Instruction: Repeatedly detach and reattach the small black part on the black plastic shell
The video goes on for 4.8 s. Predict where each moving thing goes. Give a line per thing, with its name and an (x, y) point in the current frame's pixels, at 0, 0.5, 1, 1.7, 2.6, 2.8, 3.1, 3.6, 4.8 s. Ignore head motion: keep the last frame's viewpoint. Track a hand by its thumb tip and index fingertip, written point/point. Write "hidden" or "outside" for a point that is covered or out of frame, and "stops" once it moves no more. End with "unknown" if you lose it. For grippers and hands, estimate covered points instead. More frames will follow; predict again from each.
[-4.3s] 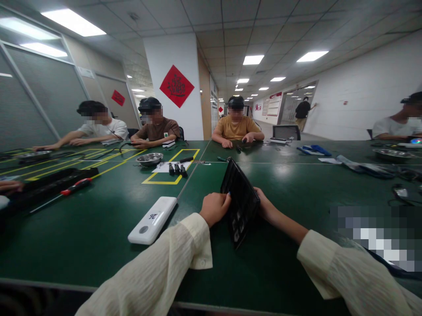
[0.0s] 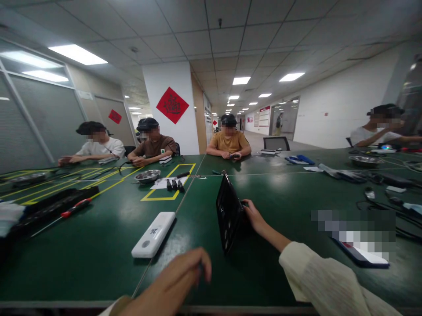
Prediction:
left hand: (204, 249)/(217, 256) (217, 208)/(216, 205) (218, 210)/(219, 206) (221, 208)/(220, 216) (220, 209)/(220, 212) (220, 210)/(220, 211) (221, 208)/(220, 217) (220, 208)/(220, 213) (221, 208)/(221, 213)

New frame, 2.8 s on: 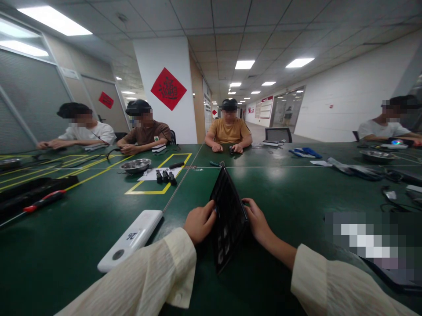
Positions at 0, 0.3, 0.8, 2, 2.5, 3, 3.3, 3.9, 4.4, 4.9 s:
left hand: (215, 210)/(216, 211) (217, 209)/(215, 219) (216, 209)/(215, 214) (217, 209)/(217, 214) (215, 211)/(215, 220) (214, 212)/(215, 215) (216, 212)/(214, 214) (215, 211)/(210, 215) (217, 211)/(214, 218) (217, 207)/(213, 224)

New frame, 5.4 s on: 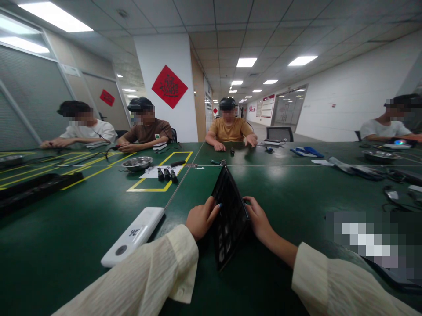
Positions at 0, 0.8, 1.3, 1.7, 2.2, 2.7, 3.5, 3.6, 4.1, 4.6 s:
left hand: (218, 206)/(215, 209) (217, 208)/(216, 213) (217, 209)/(216, 211) (219, 207)/(215, 218) (217, 207)/(216, 208) (218, 207)/(217, 213) (217, 209)/(216, 209) (218, 208)/(217, 211) (217, 208)/(214, 219) (218, 207)/(216, 214)

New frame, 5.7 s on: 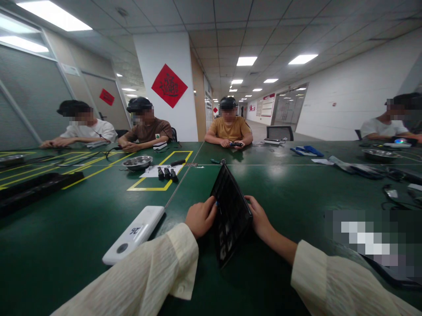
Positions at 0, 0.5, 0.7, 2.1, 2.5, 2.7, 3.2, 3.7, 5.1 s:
left hand: (215, 205)/(215, 205) (216, 206)/(215, 205) (216, 207)/(216, 205) (218, 207)/(214, 219) (217, 206)/(215, 205) (217, 206)/(216, 207) (217, 207)/(215, 209) (218, 207)/(215, 215) unknown
right hand: (243, 202)/(240, 200) (243, 203)/(241, 200) (243, 203)/(240, 200) (244, 203)/(241, 200) (244, 203)/(241, 200) (244, 203)/(241, 200) (244, 202)/(240, 200) (244, 202)/(241, 200) (244, 196)/(246, 185)

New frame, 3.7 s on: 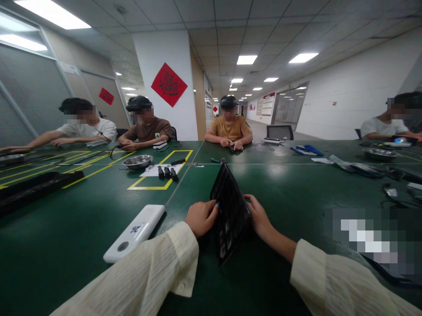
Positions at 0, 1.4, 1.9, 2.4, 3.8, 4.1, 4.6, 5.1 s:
black plastic shell: (230, 211) (227, 209) (227, 214) (228, 215) (232, 211) (243, 209) (283, 191) (313, 188)
right hand: (243, 201)/(240, 199) (243, 195)/(246, 184) (240, 194)/(241, 181) (241, 194)/(241, 181) (204, 259)/(202, 242) (215, 232)/(212, 225) (260, 197)/(258, 188) (292, 193)/(288, 186)

